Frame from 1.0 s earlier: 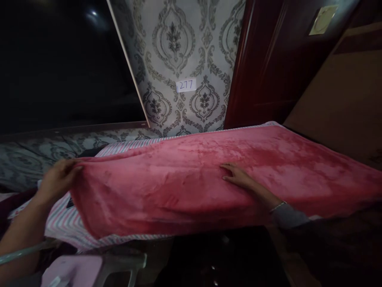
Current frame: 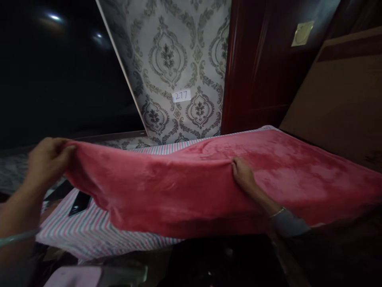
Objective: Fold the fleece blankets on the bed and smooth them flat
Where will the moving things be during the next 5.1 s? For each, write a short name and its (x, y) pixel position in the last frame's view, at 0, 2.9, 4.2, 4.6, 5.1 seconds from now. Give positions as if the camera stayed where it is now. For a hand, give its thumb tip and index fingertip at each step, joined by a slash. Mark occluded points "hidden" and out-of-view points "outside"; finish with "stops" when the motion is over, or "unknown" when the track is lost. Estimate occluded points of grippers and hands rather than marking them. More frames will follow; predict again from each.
pink fleece blanket: (221, 179) hidden (223, 159) (203, 137) (185, 161)

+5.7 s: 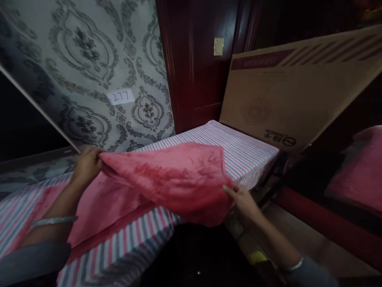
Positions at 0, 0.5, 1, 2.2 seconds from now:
pink fleece blanket: (140, 183) (153, 162) (162, 150) (170, 158)
left hand: (100, 158)/(106, 154) (98, 143)/(103, 140) (107, 119)/(110, 117) (161, 138)/(160, 137)
right hand: (221, 185)/(220, 186) (269, 80)/(273, 81) (259, 79)/(262, 79) (221, 136)/(221, 135)

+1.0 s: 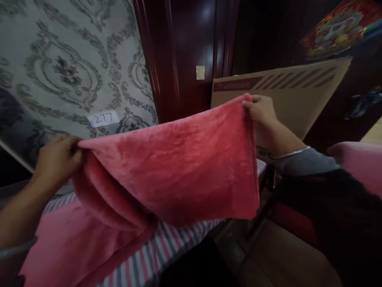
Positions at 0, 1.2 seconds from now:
pink fleece blanket: (146, 179) (159, 181)
left hand: (83, 148)/(87, 145) (149, 159)/(149, 158)
right hand: (238, 104)/(241, 103) (212, 154)/(211, 152)

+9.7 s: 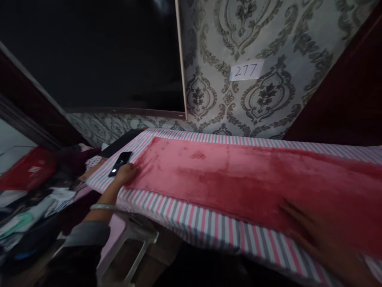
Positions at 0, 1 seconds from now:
pink fleece blanket: (281, 182) (245, 178)
left hand: (138, 167)/(134, 172) (151, 163)/(153, 163)
right hand: (286, 231)/(278, 207) (279, 220)/(263, 206)

